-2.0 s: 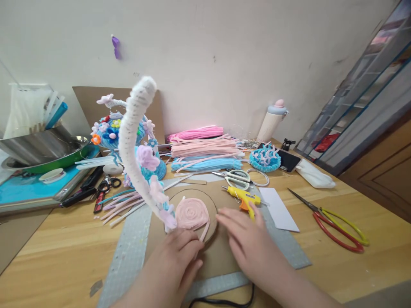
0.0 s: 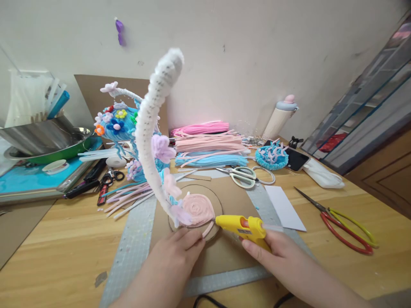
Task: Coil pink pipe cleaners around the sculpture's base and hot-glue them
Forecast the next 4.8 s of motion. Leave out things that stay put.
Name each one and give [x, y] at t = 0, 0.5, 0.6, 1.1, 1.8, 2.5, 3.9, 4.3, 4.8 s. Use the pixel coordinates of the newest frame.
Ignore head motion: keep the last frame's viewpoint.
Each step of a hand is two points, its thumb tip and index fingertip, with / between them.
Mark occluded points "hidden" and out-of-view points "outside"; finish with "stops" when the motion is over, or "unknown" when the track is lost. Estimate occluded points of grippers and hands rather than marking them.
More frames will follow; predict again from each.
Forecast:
yellow hot glue gun: [247, 228] [245, 229] [245, 229] [240, 230] [225, 236] [211, 238] [257, 203] [254, 202] [256, 204]
white arched pipe-cleaner sculpture with round cardboard base: [167, 190] [168, 190] [168, 190] [168, 189] [173, 188] [176, 188] [172, 187] [171, 187] [162, 189]
left hand: [185, 259]/[215, 242] [186, 256]/[206, 247] [186, 253]/[205, 248] [187, 253]/[206, 244] [190, 255]/[207, 244] [193, 260]/[204, 252] [183, 252]/[204, 238] [182, 253]/[204, 236] [180, 245]/[202, 235]
right hand: [241, 238]/[230, 224] [239, 238]/[230, 226] [239, 237]/[231, 231] [233, 240]/[224, 231] [218, 249]/[209, 232] [206, 251]/[197, 242] [253, 207]/[257, 203] [253, 203]/[258, 205] [216, 218]/[209, 221]

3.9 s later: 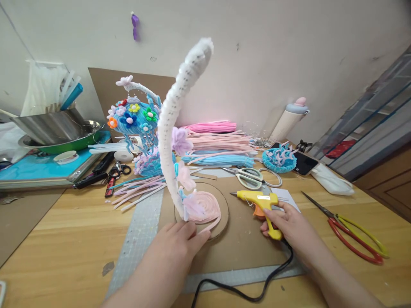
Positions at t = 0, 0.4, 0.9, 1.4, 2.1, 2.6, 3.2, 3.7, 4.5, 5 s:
white arched pipe-cleaner sculpture with round cardboard base: [180, 182] [178, 182] [169, 184] [161, 189] [168, 186] [169, 186] [170, 184] [170, 180] [172, 176] [172, 175]
pink pipe cleaner strand: [209, 228] [210, 226] [210, 223] [209, 221] [205, 222] [202, 223] [201, 223] [199, 224] [177, 223] [174, 226]
left hand: [190, 246]/[210, 234] [188, 248]/[209, 233] [187, 239]/[208, 231] [182, 234]/[206, 228] [181, 233]/[202, 229] [171, 234]/[196, 229] [173, 230]/[191, 226] [179, 239]/[192, 225] [188, 259]/[202, 227] [192, 258]/[200, 227]
right hand: [260, 207]/[263, 203] [260, 203]/[264, 205] [223, 216]/[215, 218] [221, 213]/[217, 217] [218, 215]/[218, 219] [212, 219]/[218, 221] [214, 219]/[217, 221] [215, 219]/[218, 223] stops

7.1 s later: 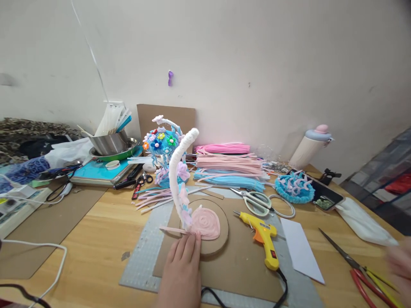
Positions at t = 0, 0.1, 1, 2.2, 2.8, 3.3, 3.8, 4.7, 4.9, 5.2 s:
white arched pipe-cleaner sculpture with round cardboard base: [181, 197] [181, 197] [185, 196] [183, 192] [188, 191] [186, 192] [186, 194] [189, 196] stops
pink pipe cleaner strand: [177, 231] [177, 230] [176, 232] [177, 232] [179, 228] [179, 228] [177, 225] stops
left hand: [194, 262]/[201, 236] [192, 263]/[201, 236] [190, 265]/[201, 237] [189, 265]/[200, 235] [186, 266]/[200, 234] [186, 266]/[200, 234] [197, 260]/[201, 235] unknown

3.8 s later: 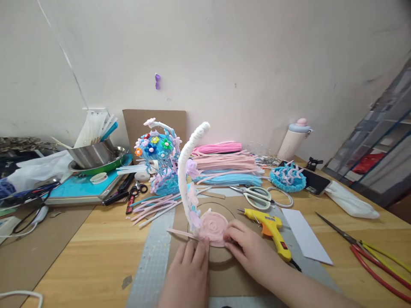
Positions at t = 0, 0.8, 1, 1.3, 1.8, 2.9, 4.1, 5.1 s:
right hand: [229, 243]/[225, 247] [224, 241]/[220, 246] [221, 241]/[218, 246] [219, 240]/[217, 245] [220, 241]/[218, 248] [225, 241]/[226, 246] [261, 257]/[252, 266] unknown

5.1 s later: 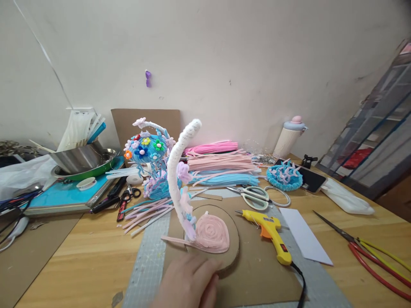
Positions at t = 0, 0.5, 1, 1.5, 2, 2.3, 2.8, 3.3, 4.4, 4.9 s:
white arched pipe-cleaner sculpture with round cardboard base: [184, 204] [183, 204] [180, 203] [184, 206] [184, 207] [186, 207] [181, 205] [181, 206] [179, 204] [194, 207]
pink pipe cleaner strand: [179, 241] [179, 241] [179, 241] [179, 240] [178, 240] [178, 240] [178, 239] [178, 238] [200, 243] [194, 251]
left hand: [210, 276]/[225, 265] [202, 268]/[216, 258] [204, 267]/[213, 273] [201, 268]/[211, 272] [202, 265]/[211, 272] [202, 267]/[214, 258] [201, 265]/[211, 247] [200, 266]/[213, 253] [179, 250]/[187, 255] [175, 242]/[194, 230]

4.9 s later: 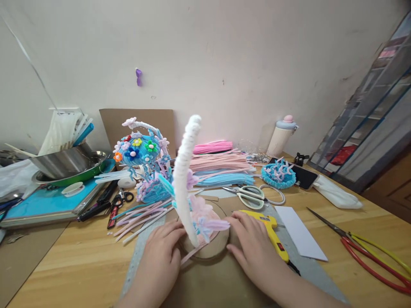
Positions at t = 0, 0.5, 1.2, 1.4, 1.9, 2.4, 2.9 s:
pink pipe cleaner strand: [191, 254] [191, 254] [191, 254] [196, 262] [202, 256] [202, 258] hidden
left hand: [170, 248]/[191, 234] [166, 250]/[179, 221] [168, 248]/[179, 221] [180, 247]/[186, 242] [189, 262]/[198, 264] [190, 256]/[204, 258] [188, 249]/[201, 254]
right hand: [234, 244]/[222, 223] [227, 257]/[214, 244] [244, 277]/[232, 278] [229, 257]/[213, 252] [215, 256]/[202, 253] [216, 258]/[203, 259] [216, 264]/[204, 263]

